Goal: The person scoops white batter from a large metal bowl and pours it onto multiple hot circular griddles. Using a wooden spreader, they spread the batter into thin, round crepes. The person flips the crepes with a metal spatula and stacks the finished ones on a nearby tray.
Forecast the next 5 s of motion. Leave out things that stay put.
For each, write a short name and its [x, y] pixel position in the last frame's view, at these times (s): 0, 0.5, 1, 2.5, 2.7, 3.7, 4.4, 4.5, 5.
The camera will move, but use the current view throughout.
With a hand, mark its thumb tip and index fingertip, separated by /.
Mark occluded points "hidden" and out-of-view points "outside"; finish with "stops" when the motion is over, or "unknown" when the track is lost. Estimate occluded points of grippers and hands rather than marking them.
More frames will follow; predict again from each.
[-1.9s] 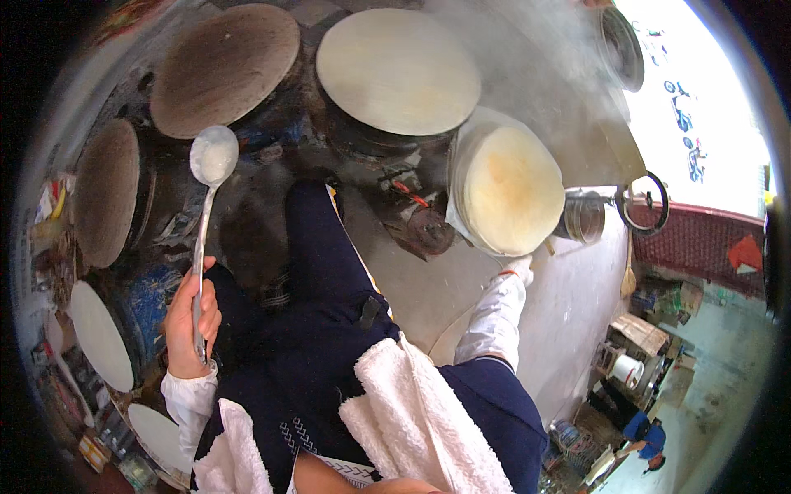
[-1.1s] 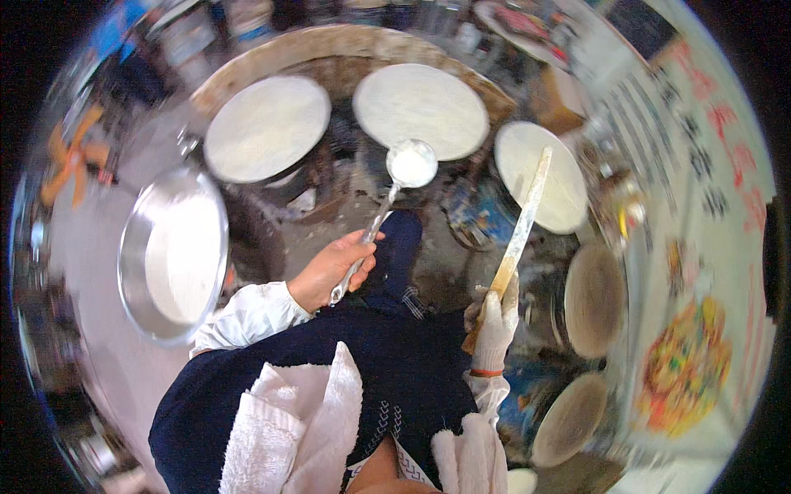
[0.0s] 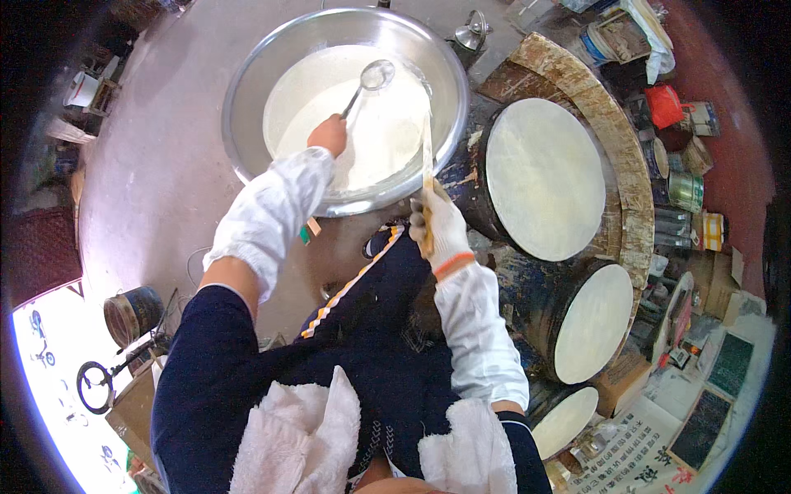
metal ladle: [357, 95] [374, 114] [297, 154] [344, 150] [317, 78] [245, 122] [548, 450] [530, 483] outside
long flat wooden spreader: [428, 167] [396, 171] [384, 222] [366, 243] [407, 141] [472, 190] [465, 493] outside outside
left hand: [344, 121]/[339, 124] [360, 129]/[368, 135] [260, 187]/[261, 174] [348, 203]/[369, 194] [323, 142]/[342, 134] [229, 145]/[259, 140] [539, 446]/[534, 440] [526, 475]/[518, 471] outside
right hand: [427, 190]/[426, 182] [399, 201]/[396, 188] [415, 273]/[407, 241] [359, 269]/[362, 226] [383, 234]/[420, 162] [450, 286]/[476, 251] [448, 488]/[457, 485] outside outside

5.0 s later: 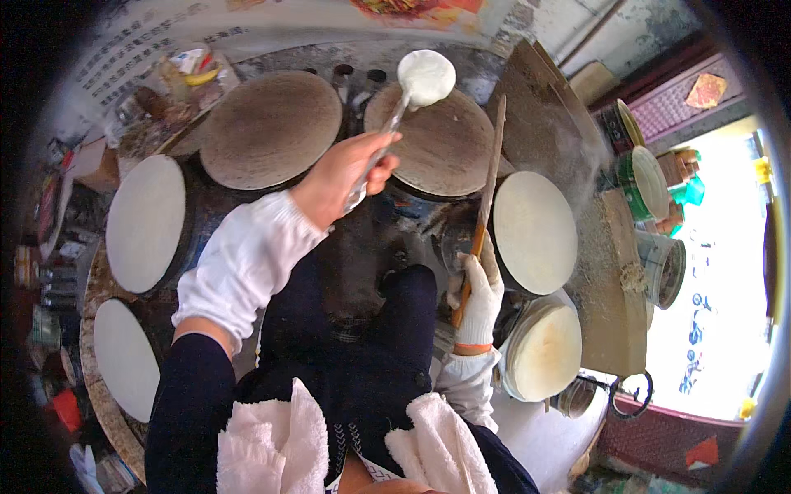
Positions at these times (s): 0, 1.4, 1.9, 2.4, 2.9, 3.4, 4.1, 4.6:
metal ladle: [392, 126] [306, 224] [303, 257] [296, 256] [298, 253] [298, 254] [292, 256] [292, 258]
long flat wooden spreader: [486, 207] [492, 177] [476, 147] [455, 130] [433, 125] [461, 128] [433, 133] [423, 106]
left hand: [388, 135]/[401, 142] [299, 276]/[302, 277] [289, 300]/[290, 300] [289, 297]/[289, 296] [290, 295]/[291, 294] [291, 295]/[290, 297] [286, 301]/[286, 303] [286, 302]/[286, 304]
right hand: [470, 258]/[480, 235] [469, 206]/[483, 195] [463, 173]/[473, 165] [453, 147]/[462, 140] [428, 148]/[436, 139] [464, 149]/[467, 143] [455, 171]/[457, 160] [446, 132]/[448, 127]

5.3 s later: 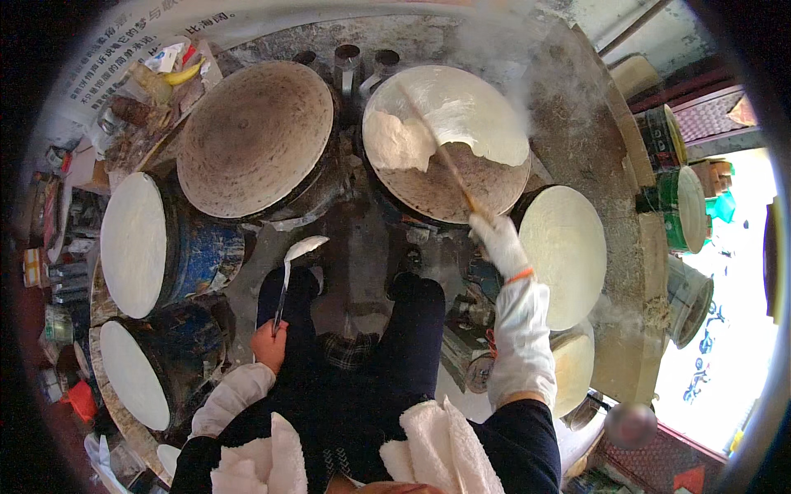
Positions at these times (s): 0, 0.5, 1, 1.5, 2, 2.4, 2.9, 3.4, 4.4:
metal ladle: [287, 275] [277, 274] [272, 276] [269, 271] [289, 264] [298, 263] [295, 262] [300, 263] [301, 259]
long flat wooden spreader: [445, 158] [385, 177] [372, 134] [388, 199] [454, 229] [490, 226] [463, 223] [500, 183] [523, 201]
left hand: [280, 326]/[281, 326] [275, 326]/[277, 326] [273, 324]/[275, 325] [271, 322]/[273, 322] [283, 316]/[284, 317] [291, 313]/[288, 317] stops
right hand: [476, 224]/[476, 210] [373, 214]/[381, 199] [356, 166]/[364, 160] [388, 227]/[384, 221] [439, 274]/[443, 252] [484, 270]/[488, 245] [472, 272]/[474, 253] [488, 243]/[503, 224] [503, 238]/[514, 223]

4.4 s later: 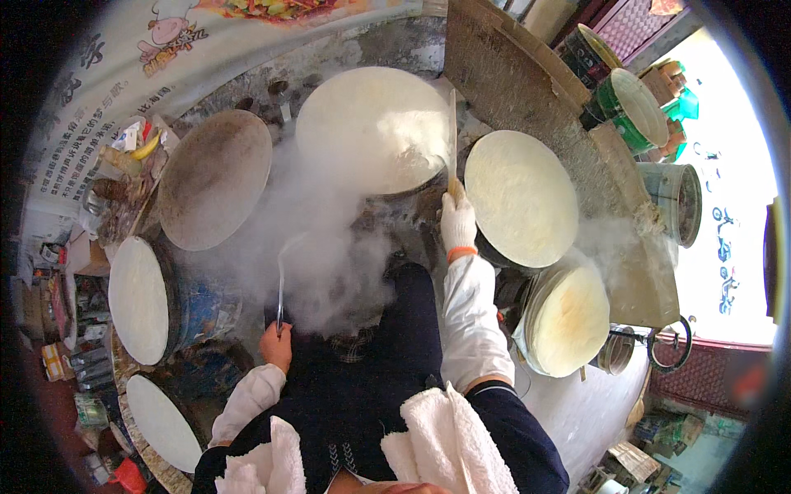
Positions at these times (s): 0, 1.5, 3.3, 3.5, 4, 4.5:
metal ladle: [282, 274] [303, 163] [158, 148] [110, 203] [214, 348] [233, 342]
long flat wooden spreader: [452, 154] [422, 153] [248, 192] [242, 183] [259, 163] [213, 165]
left hand: [287, 325]/[284, 331] [286, 182]/[313, 177] [174, 202]/[157, 186] [132, 231]/[129, 225] [248, 382]/[249, 377] [259, 380]/[259, 378]
right hand: [447, 193]/[454, 177] [403, 202]/[413, 178] [254, 220]/[258, 200] [242, 208]/[244, 192] [272, 202]/[279, 178] [227, 191]/[231, 174]

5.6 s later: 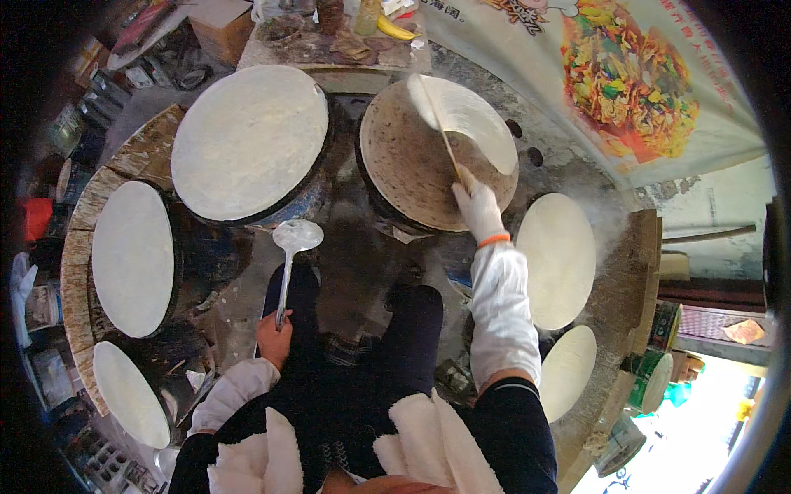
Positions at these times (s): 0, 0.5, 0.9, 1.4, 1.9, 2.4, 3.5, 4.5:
long flat wooden spreader: [446, 142] [457, 133] [472, 128] [432, 186] [416, 185] [370, 203] [455, 251] [498, 200]
right hand: [457, 187]/[461, 170] [470, 161]/[471, 149] [482, 171]/[487, 155] [464, 236]/[465, 218] [423, 236]/[421, 223] [349, 237]/[349, 226] [449, 293]/[446, 281] [493, 245]/[502, 230]

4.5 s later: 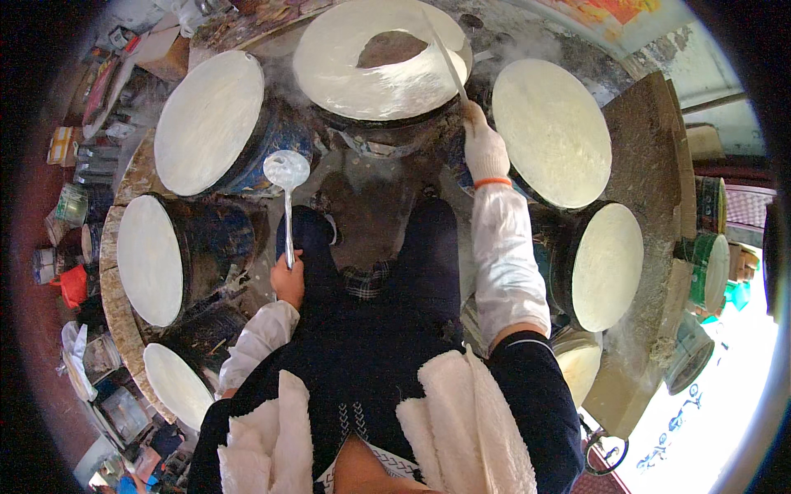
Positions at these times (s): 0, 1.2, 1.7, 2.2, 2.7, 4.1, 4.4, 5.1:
metal ladle: [288, 210] [284, 212] [250, 192] [265, 143] [325, 62] [251, 276] [209, 333] [156, 349]
long flat wooden spreader: [454, 77] [433, 92] [394, 80] [431, 87] [423, 89] [338, 138] [215, 294] [189, 373]
left hand: [297, 261]/[298, 254] [294, 262]/[296, 258] [258, 249]/[268, 244] [259, 183]/[276, 169] [333, 79]/[339, 87] [250, 302]/[270, 286] [214, 353]/[231, 332] [175, 374]/[175, 354]
right hand: [468, 123]/[473, 107] [422, 134]/[438, 111] [394, 118]/[401, 89] [426, 108]/[433, 93] [432, 144]/[441, 124] [365, 203]/[364, 177] [258, 318]/[256, 315] [202, 194]/[207, 201]

